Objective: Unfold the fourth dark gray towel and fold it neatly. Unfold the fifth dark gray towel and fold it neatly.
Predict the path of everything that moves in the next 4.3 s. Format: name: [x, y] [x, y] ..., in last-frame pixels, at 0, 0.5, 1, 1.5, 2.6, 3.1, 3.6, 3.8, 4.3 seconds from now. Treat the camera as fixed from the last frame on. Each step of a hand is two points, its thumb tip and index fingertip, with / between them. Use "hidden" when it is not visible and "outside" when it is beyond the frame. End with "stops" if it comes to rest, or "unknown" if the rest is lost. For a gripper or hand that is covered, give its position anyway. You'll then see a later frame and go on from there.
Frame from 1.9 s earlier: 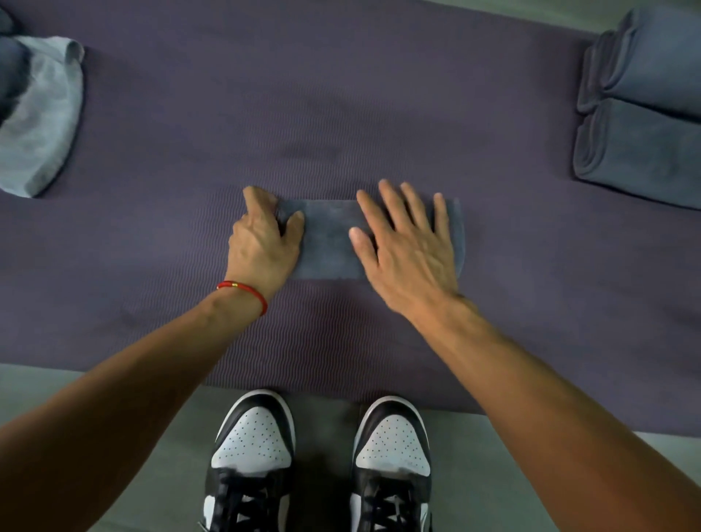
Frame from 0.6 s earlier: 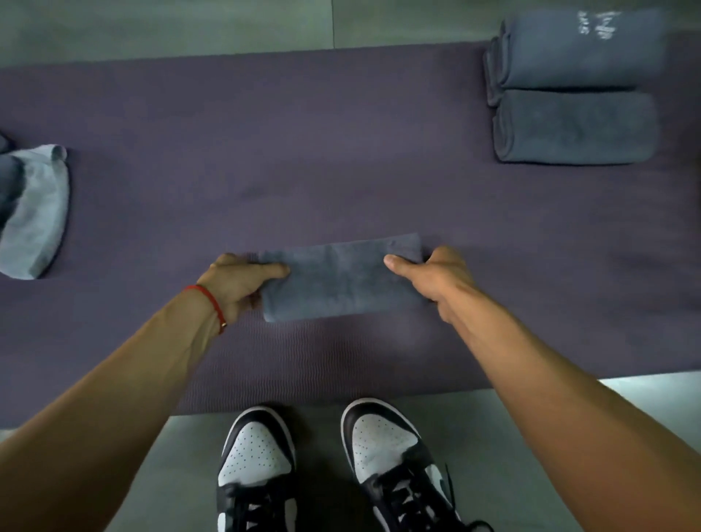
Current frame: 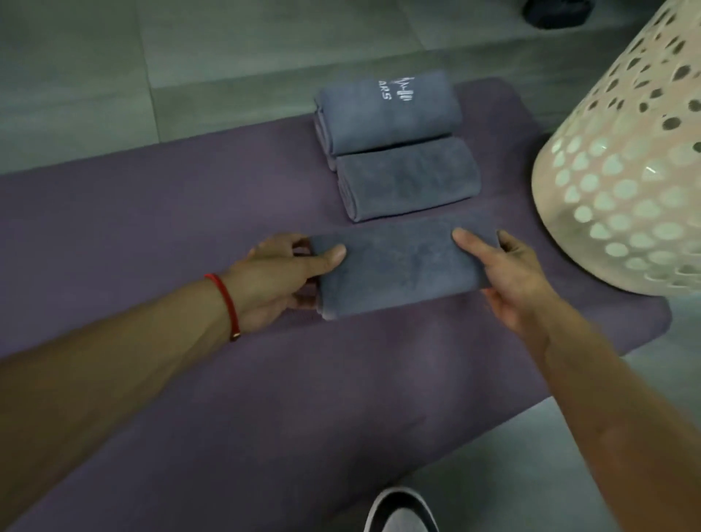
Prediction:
folded dark gray towel: [405, 264] [416, 159] [424, 157] [418, 160] hidden hidden hidden hidden [418, 198]
left hand: [349, 249]/[342, 246] [365, 136]/[340, 159] [364, 146]/[355, 109] [404, 175]/[389, 141] unknown
right hand: [451, 236]/[457, 239] [454, 126]/[466, 145] [412, 153]/[413, 124] [408, 164]/[420, 126] unknown

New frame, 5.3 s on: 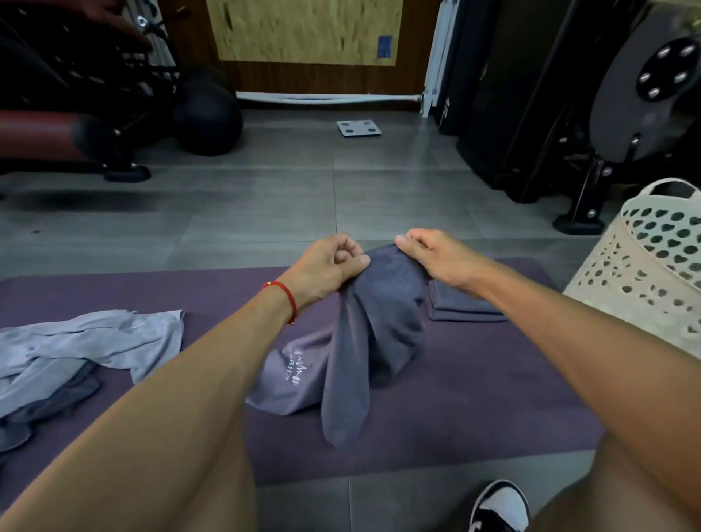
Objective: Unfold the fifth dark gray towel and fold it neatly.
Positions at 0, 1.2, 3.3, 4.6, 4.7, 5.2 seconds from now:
dark gray towel with logo and white tag: [356, 340] [315, 321] [369, 384] [390, 374] [382, 369] [382, 369]
left hand: [363, 260]/[359, 262] [146, 276]/[157, 268] [380, 389]/[383, 388] [446, 312]/[463, 294] [407, 328]/[426, 309] [215, 378]/[227, 361]
right hand: [395, 237]/[412, 259] [480, 293]/[461, 290] [529, 419]/[533, 414] [519, 403]/[530, 393] [481, 391]/[487, 377] [326, 341]/[323, 338]

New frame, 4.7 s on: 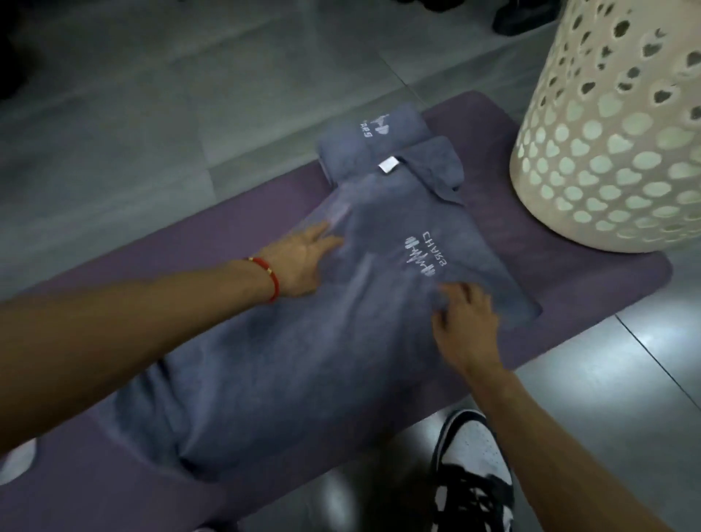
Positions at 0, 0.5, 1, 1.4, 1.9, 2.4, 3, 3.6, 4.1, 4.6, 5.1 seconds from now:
dark gray towel with logo and white tag: [318, 329] [318, 329] [308, 333] [269, 337] [267, 371] [257, 365] [198, 386] [231, 364] [219, 377] [219, 377] [278, 363]
left hand: [313, 276]/[335, 235] outside/[29, 459] [85, 388]/[95, 389] [36, 471]/[46, 476] outside outside outside outside [131, 464]/[139, 412] [277, 376]/[306, 326] [450, 363]/[475, 344]
right hand: [440, 317]/[444, 295] [162, 372]/[169, 361] [121, 352]/[129, 337] [50, 427]/[34, 437] [76, 357]/[106, 346] [73, 352]/[68, 342] outside [150, 419]/[133, 398] [280, 367]/[276, 336] [388, 297]/[391, 279] [379, 235]/[372, 232]

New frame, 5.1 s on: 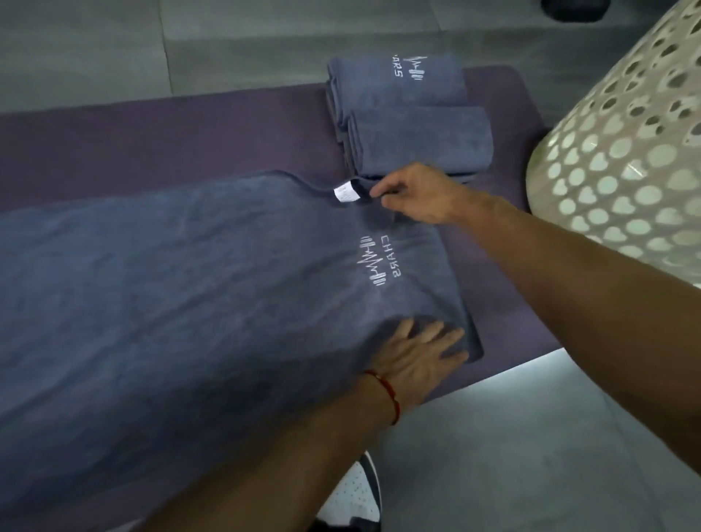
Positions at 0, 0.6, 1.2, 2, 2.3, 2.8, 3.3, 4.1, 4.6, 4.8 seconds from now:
dark gray towel with logo and white tag: [219, 324] [154, 332] outside [54, 346] [59, 348] [44, 338] outside hidden [24, 361] outside
left hand: [431, 367]/[459, 351] [363, 373]/[369, 374] outside outside outside outside unknown
right hand: [385, 203]/[375, 196] [366, 199]/[361, 192] outside outside outside outside unknown

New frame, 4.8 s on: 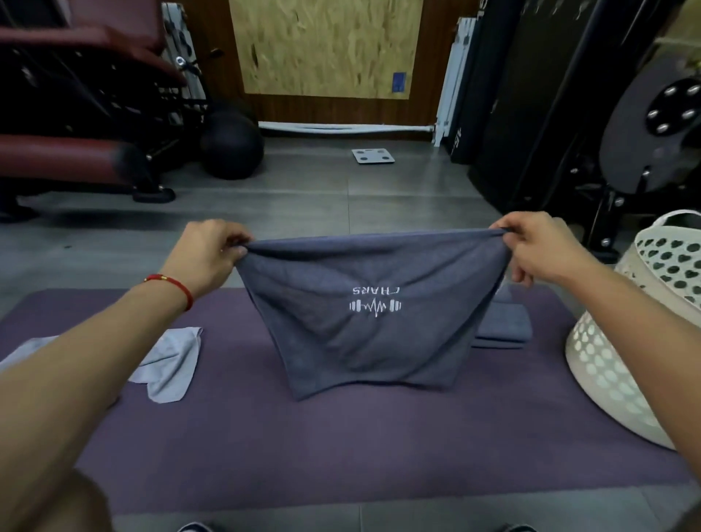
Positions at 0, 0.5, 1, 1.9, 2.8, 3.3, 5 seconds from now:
dark gray towel with logo and white tag: [372, 313] [354, 302] [345, 244] [341, 371] [342, 380] stops
left hand: [238, 251]/[248, 245] [230, 231]/[236, 234] [242, 197]/[250, 193] [234, 478]/[256, 456] [311, 323]/[303, 306] [311, 318]/[302, 301] [283, 301]/[282, 298]
right hand: [515, 236]/[493, 238] [466, 221]/[458, 218] [444, 212]/[441, 204] [437, 448]/[428, 441] [369, 315]/[384, 299] [347, 316]/[352, 299] [389, 298]/[389, 295]

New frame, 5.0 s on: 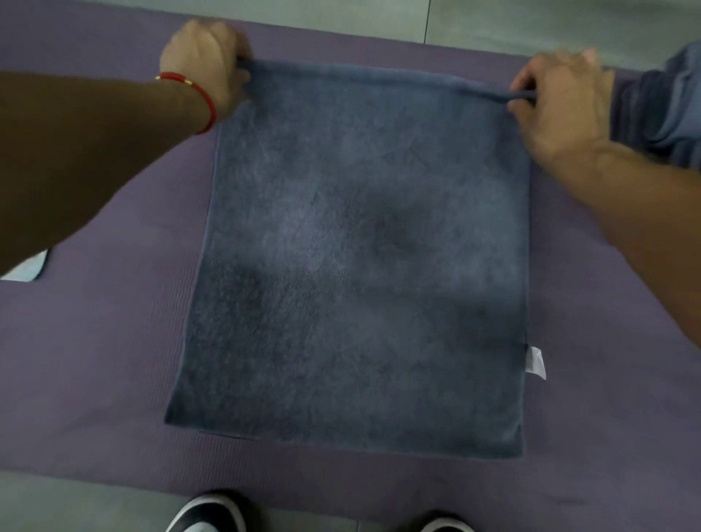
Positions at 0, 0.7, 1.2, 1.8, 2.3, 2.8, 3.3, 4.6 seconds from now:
dark gray towel with logo and white tag: [361, 258] [353, 356] [352, 350] [356, 355] [356, 355] [356, 355] [352, 353] [276, 339]
left hand: [242, 69]/[240, 58] [158, 395]/[174, 369] [176, 433]/[185, 414] [328, 313]/[324, 254] [286, 284]/[257, 233] [375, 388]/[372, 321] [383, 409]/[384, 344] [195, 350]/[190, 336]
right hand: [521, 97]/[522, 89] [531, 431]/[531, 424] [503, 463]/[497, 449] [402, 326]/[406, 265] [453, 300]/[485, 249] [496, 341]/[551, 315] [485, 352]/[493, 348] [302, 256]/[298, 226]

